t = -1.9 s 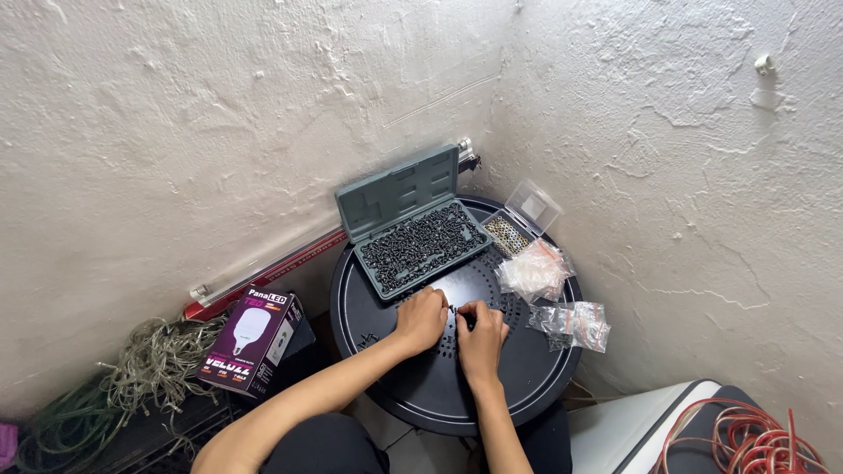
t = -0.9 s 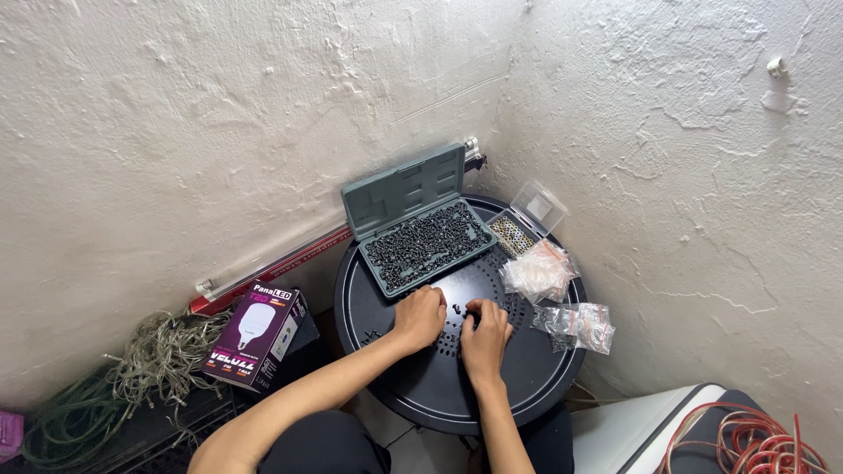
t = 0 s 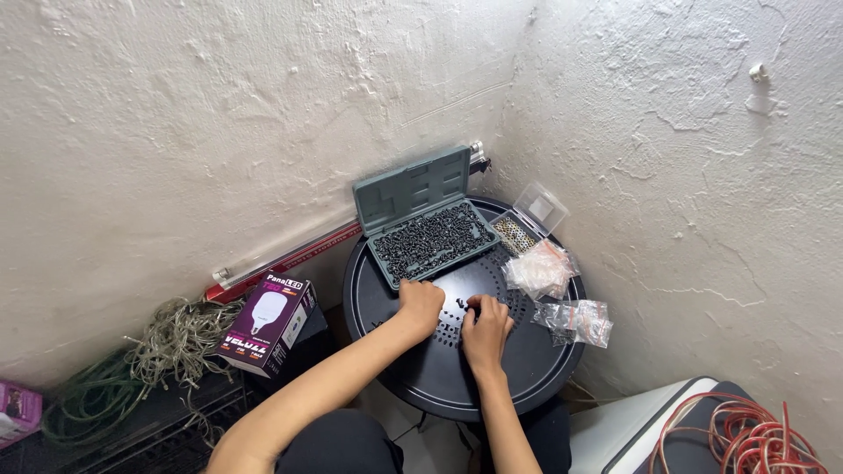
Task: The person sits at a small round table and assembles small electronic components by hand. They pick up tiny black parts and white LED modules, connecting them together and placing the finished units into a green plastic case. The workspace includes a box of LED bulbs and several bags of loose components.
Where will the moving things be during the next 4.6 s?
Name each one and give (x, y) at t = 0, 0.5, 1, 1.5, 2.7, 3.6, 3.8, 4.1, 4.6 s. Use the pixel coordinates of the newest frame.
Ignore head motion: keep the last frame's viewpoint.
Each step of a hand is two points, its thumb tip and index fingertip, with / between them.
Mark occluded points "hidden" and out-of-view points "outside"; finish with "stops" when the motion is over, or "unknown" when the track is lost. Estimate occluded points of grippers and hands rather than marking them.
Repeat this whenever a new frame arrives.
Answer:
left hand: (430, 310)/(429, 303) (400, 298)/(399, 296) (393, 306)/(392, 305) (405, 318)/(399, 303) (451, 299)/(451, 295) (454, 302)/(457, 295) (452, 302)/(455, 294) (451, 302)/(452, 298) (457, 308)/(449, 304)
right hand: (471, 314)/(469, 306) (468, 312)/(465, 304) (401, 338)/(384, 326) (410, 324)/(413, 324) (474, 302)/(472, 297) (471, 310)/(469, 299) stops

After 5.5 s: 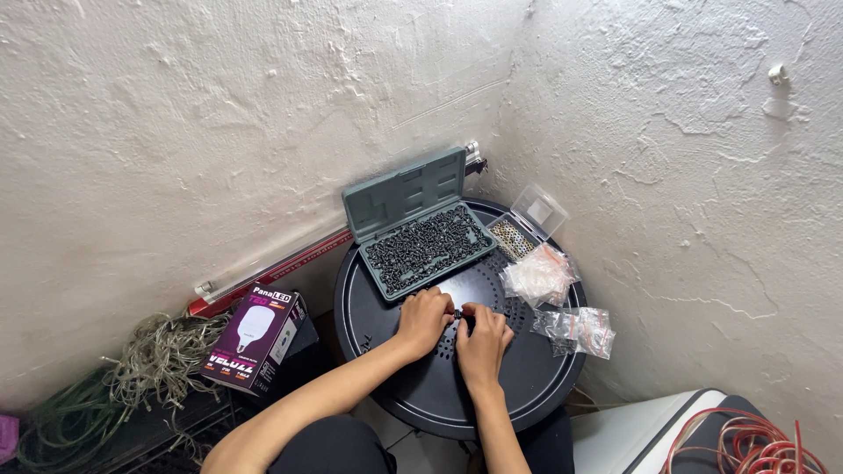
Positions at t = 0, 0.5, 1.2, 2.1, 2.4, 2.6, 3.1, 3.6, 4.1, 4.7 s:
left hand: (452, 318)/(449, 314) (451, 318)/(449, 315) (452, 319)/(449, 314) (450, 318)/(449, 314) (451, 319)/(451, 314) (453, 319)/(453, 314) (450, 317)/(449, 316) (424, 324)/(429, 309) (383, 320)/(377, 328) (390, 315)/(385, 328)
right hand: (462, 324)/(463, 311) (464, 325)/(463, 313) (467, 324)/(466, 318) (467, 316)/(469, 316) (471, 320)/(464, 316) (472, 320)/(465, 316) (474, 320)/(468, 314) (464, 322)/(460, 316) (393, 356)/(377, 347) (392, 359)/(378, 349)

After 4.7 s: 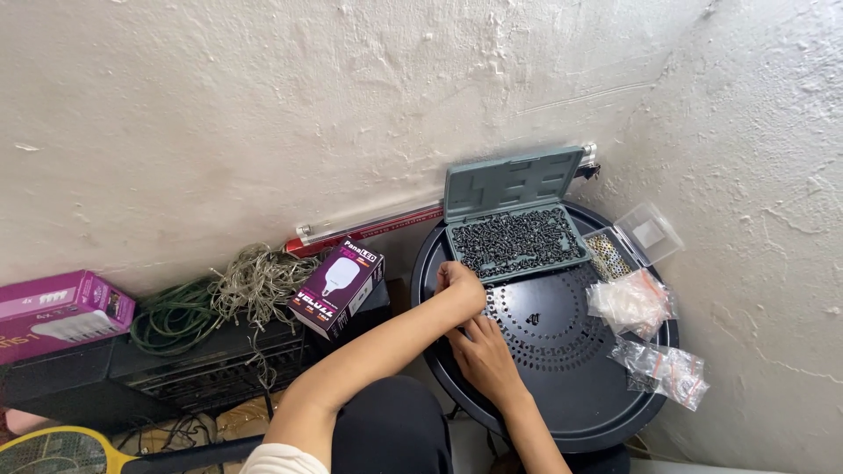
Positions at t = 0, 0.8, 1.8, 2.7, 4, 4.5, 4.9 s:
left hand: (459, 297)/(451, 307) (469, 306)/(467, 310) (520, 309)/(522, 310) (511, 313)/(515, 306) (477, 315)/(480, 304) (457, 303)/(448, 313) (458, 309)/(451, 317)
right hand: (456, 338)/(445, 325) (469, 328)/(466, 323) (543, 322)/(546, 318) (541, 323)/(544, 319) (515, 324)/(512, 317) (448, 344)/(441, 329) (446, 345)/(444, 332)

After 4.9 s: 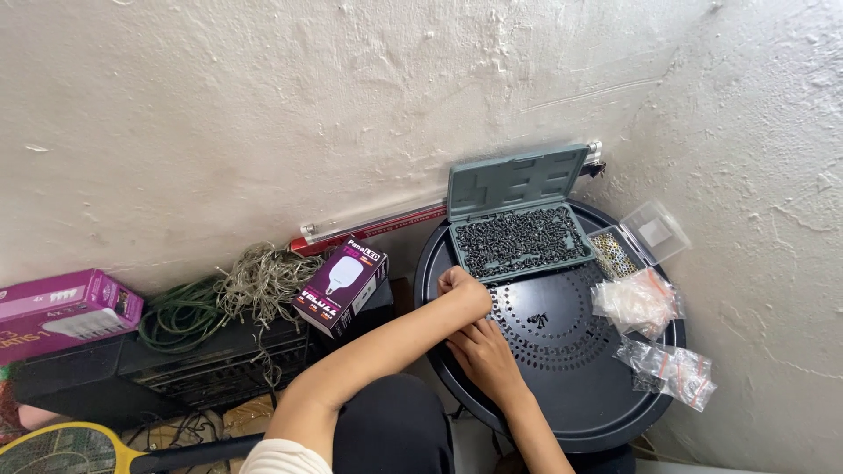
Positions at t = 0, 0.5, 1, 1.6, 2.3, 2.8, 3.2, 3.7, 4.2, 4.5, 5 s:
left hand: (462, 308)/(454, 316) (459, 304)/(458, 316) (500, 300)/(506, 303) (520, 311)/(521, 303) (506, 297)/(507, 292) (454, 304)/(445, 310) (457, 303)/(447, 304) (449, 300)/(448, 305) (485, 301)/(488, 301) (523, 305)/(513, 300) (529, 315)/(523, 305)
right hand: (449, 343)/(447, 331) (456, 336)/(456, 325) (527, 319)/(528, 319) (554, 331)/(554, 320) (542, 325)/(542, 317) (470, 342)/(439, 324) (454, 335)/(449, 326) (448, 331)/(448, 327) (508, 316)/(511, 315) (553, 322)/(555, 322) (554, 325)/(556, 322)

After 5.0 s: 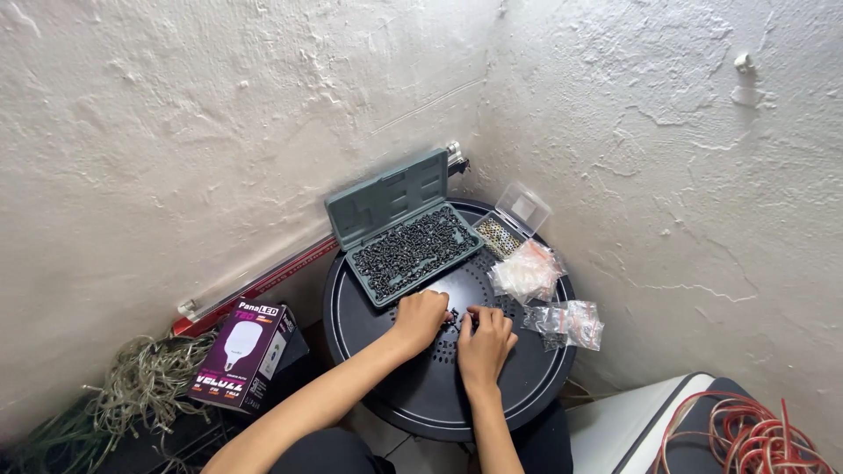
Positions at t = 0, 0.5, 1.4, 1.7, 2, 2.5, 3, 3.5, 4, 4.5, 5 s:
small clear zip bag: hidden hidden (456, 292) (444, 295) (448, 291) (455, 295) (451, 282) (456, 311) (453, 312) (472, 307) (470, 286)
left hand: (445, 316)/(437, 308) (476, 322)/(482, 294) (451, 296)/(467, 282) (454, 296)/(449, 297) (460, 294)/(455, 291) (445, 286)/(444, 284) (440, 285)/(450, 289) (446, 304)/(454, 305) (443, 305)/(446, 306) (445, 306)/(443, 291) (459, 309)/(462, 309)
right hand: (468, 318)/(469, 314) (506, 299)/(507, 280) (472, 315)/(464, 303) (466, 317)/(457, 301) (471, 314)/(465, 297) (474, 315)/(473, 290) (456, 326)/(446, 313) (474, 313)/(473, 300) (467, 312)/(471, 302) (474, 313)/(477, 309) (475, 319)/(477, 318)

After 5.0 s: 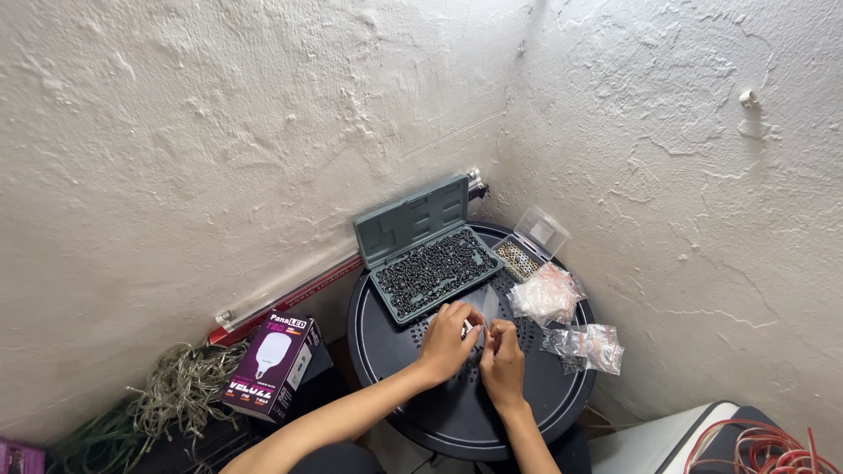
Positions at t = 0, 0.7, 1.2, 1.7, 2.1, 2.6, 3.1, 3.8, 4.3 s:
small clear zip bag: (487, 305) (502, 311) (491, 306) (476, 298) (472, 302) (470, 317) (460, 329) (477, 305) (469, 306)
left hand: (477, 327)/(480, 327) (487, 330)/(482, 326) (473, 322)/(475, 322) (464, 312)/(461, 319) (468, 318)/(463, 320) (465, 320)/(459, 318) (457, 309)/(454, 318) (455, 307)/(457, 318) (450, 303)/(444, 296)
right hand: (492, 338)/(494, 337) (493, 337)/(493, 327) (473, 330)/(473, 323) (470, 317)/(473, 313) (469, 323)/(472, 320) (469, 330)/(472, 329) (471, 331)/(463, 317) (494, 310)/(485, 314) (489, 310)/(481, 313)

